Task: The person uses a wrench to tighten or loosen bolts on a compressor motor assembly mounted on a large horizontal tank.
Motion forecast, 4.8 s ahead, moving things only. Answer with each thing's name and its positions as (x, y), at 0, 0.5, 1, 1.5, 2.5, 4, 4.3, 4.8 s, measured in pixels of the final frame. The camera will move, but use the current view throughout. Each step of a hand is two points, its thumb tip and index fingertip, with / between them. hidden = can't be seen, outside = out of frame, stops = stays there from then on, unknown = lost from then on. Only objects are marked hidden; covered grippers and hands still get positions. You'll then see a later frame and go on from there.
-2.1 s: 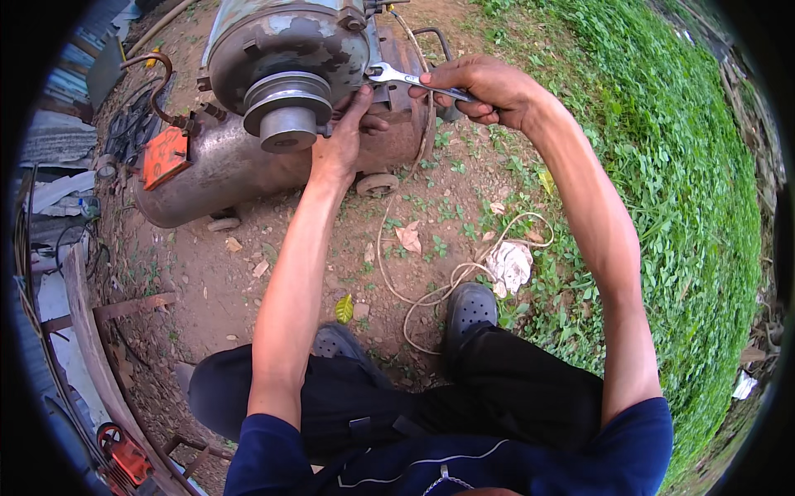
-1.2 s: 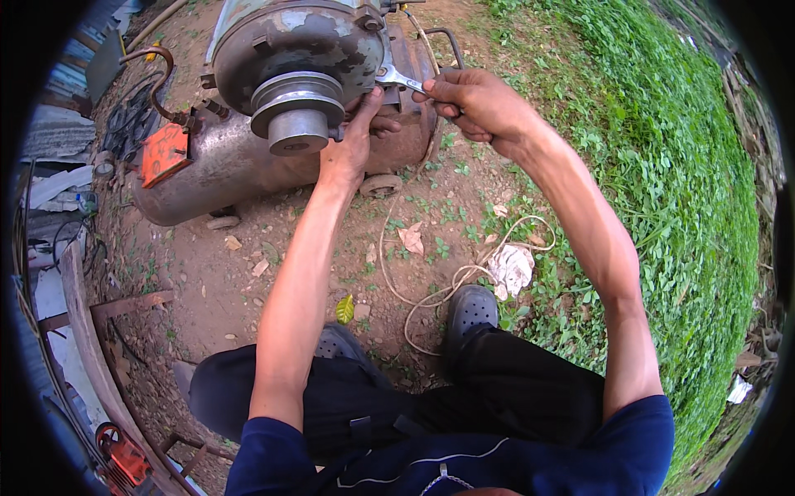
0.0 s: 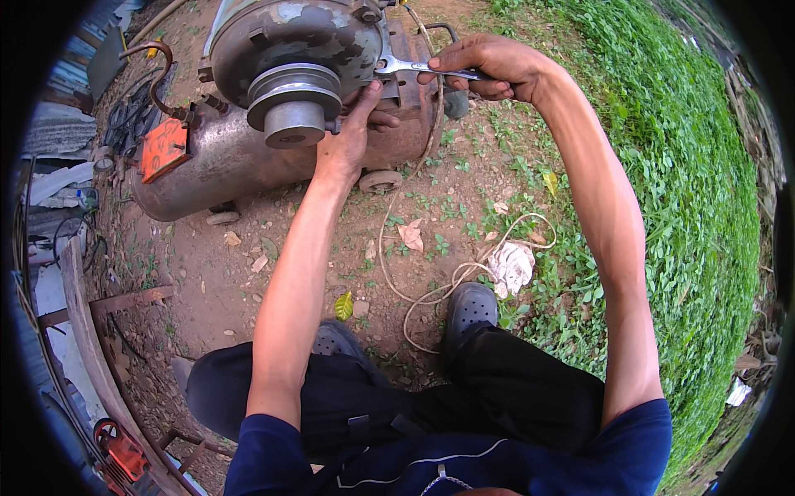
silver combination wrench: (427, 68) (421, 77) (393, 99) (399, 98) (389, 108) (331, 220) (471, 95) (428, 64)
right hand: (434, 63)/(428, 80) (432, 76)/(424, 91) (400, 103)/(380, 117) (405, 102)/(382, 115) (394, 116)/(371, 129) (334, 241)/(329, 266) (484, 117)/(474, 124) (445, 59)/(444, 72)

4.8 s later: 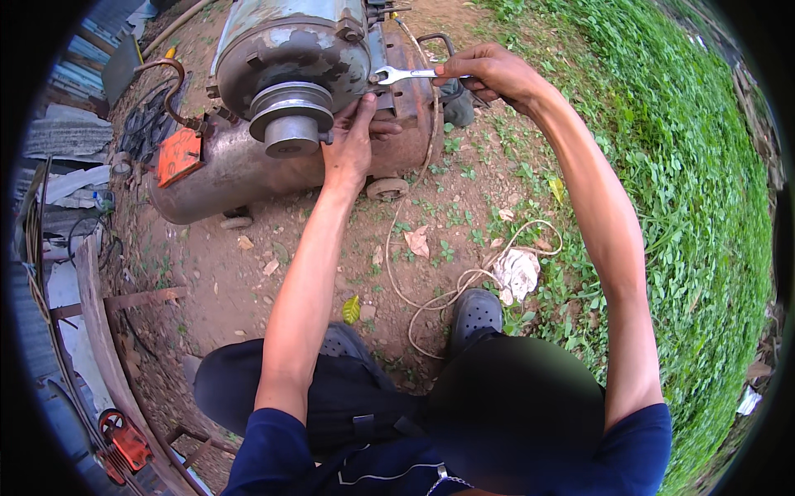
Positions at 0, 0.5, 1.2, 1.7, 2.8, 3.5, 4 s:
silver combination wrench: (424, 74) (423, 76) (413, 103) (389, 118) (420, 68) (428, 71) (417, 69)
right hand: (440, 69)/(440, 82) (432, 71)/(434, 88) (427, 103)/(423, 129) (392, 129)/(374, 139) (416, 83)/(391, 85) (434, 65)/(444, 76) (421, 65)/(431, 69)

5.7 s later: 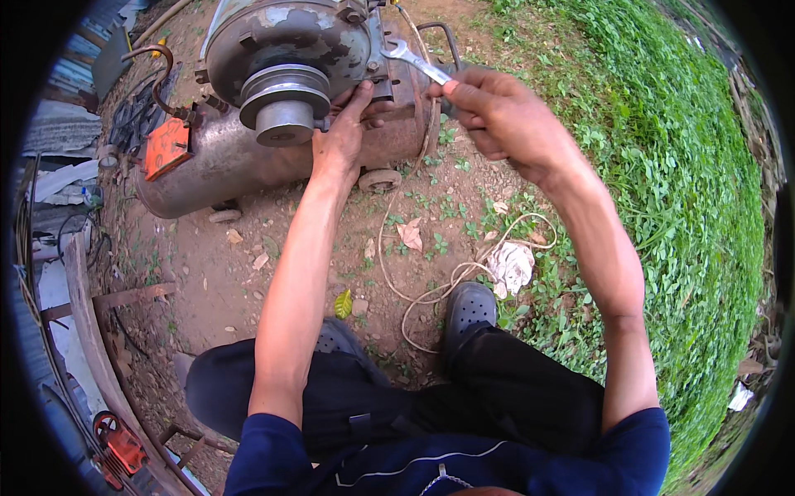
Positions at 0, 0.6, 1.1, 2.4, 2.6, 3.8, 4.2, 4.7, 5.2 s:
silver combination wrench: (435, 74) (418, 52) (417, 62) (409, 96) (400, 104) (392, 94) (492, 19) (434, 64) (416, 53)
right hand: (445, 83)/(433, 97) (433, 43)/(453, 56) (422, 63)/(461, 78) (415, 106)/(406, 123) (411, 114)/(396, 130) (405, 106)/(378, 119) (512, 32)/(481, 42) (445, 58)/(454, 67) (424, 49)/(433, 54)

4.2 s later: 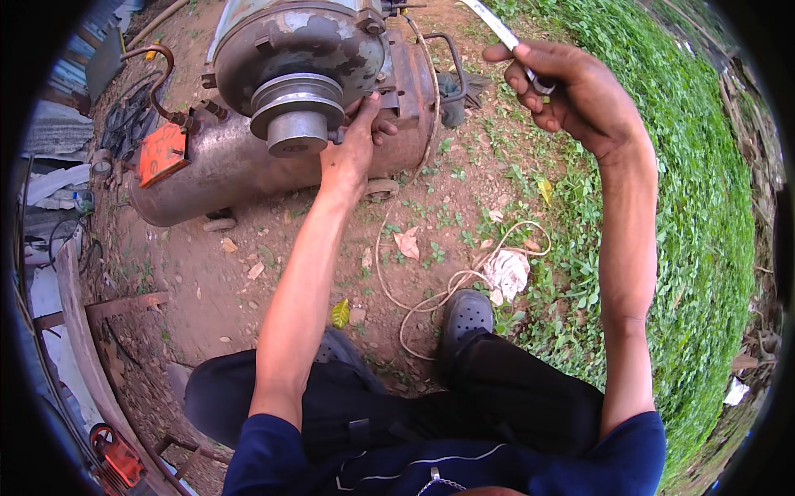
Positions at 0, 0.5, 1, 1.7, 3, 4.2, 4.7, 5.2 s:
silver combination wrench: (503, 35) (439, 75) (422, 64) (423, 78) (405, 107) (420, 64) (424, 78) (427, 79)
right hand: (522, 49)/(490, 57) (451, 70)/(457, 79) (431, 61)/(437, 65) (415, 85)/(443, 81) (406, 123)/(423, 132) (415, 66)/(452, 64) (414, 87)/(440, 79) (411, 84)/(444, 84)

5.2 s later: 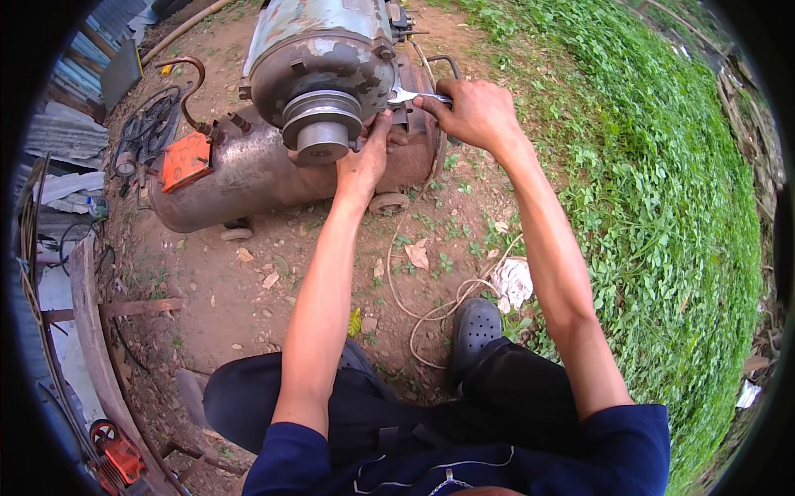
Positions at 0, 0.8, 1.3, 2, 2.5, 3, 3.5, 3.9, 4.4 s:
silver combination wrench: (431, 98) (428, 115) (437, 85) (425, 93) (429, 101) (415, 124) stops
right hand: (417, 103)/(446, 102) (435, 121)/(450, 130) (433, 89)/(459, 89) (417, 96)/(445, 92) (416, 106)/(447, 104) (414, 135)/(430, 145) (412, 140)/(428, 151) (415, 140)/(425, 149) (424, 141)/(408, 149)

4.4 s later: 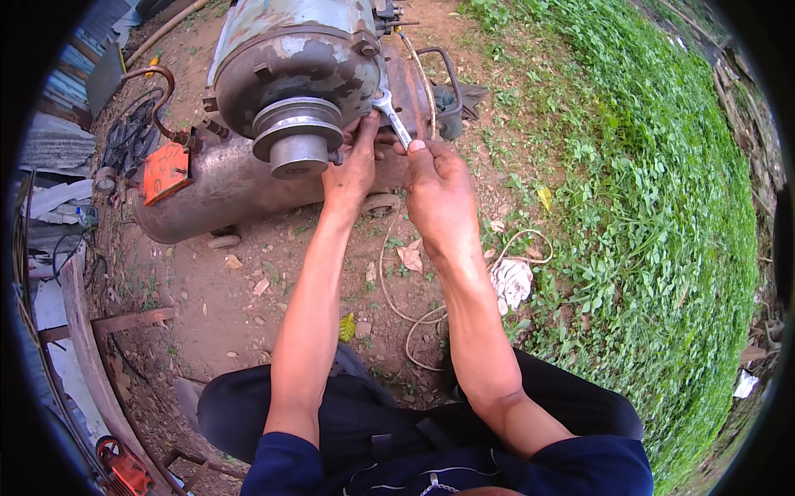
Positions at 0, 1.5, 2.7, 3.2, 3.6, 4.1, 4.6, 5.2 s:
silver combination wrench: (400, 129) (421, 120) (492, 149) (491, 125) (441, 81) (432, 89) (421, 129) (367, 141)
left hand: (373, 109)/(388, 116) (372, 113)/(381, 111) (373, 109)/(380, 112) (372, 107)/(383, 114) (372, 110)/(382, 113) (373, 109)/(381, 111) (374, 98)/(383, 107) (363, 134)/(380, 127)
right hand: (415, 144)/(397, 152) (434, 150)/(410, 159) (446, 175)/(433, 161) (452, 132)/(438, 130) (416, 80)/(409, 81) (408, 85)/(401, 88) (462, 130)/(447, 129) (349, 161)/(340, 157)

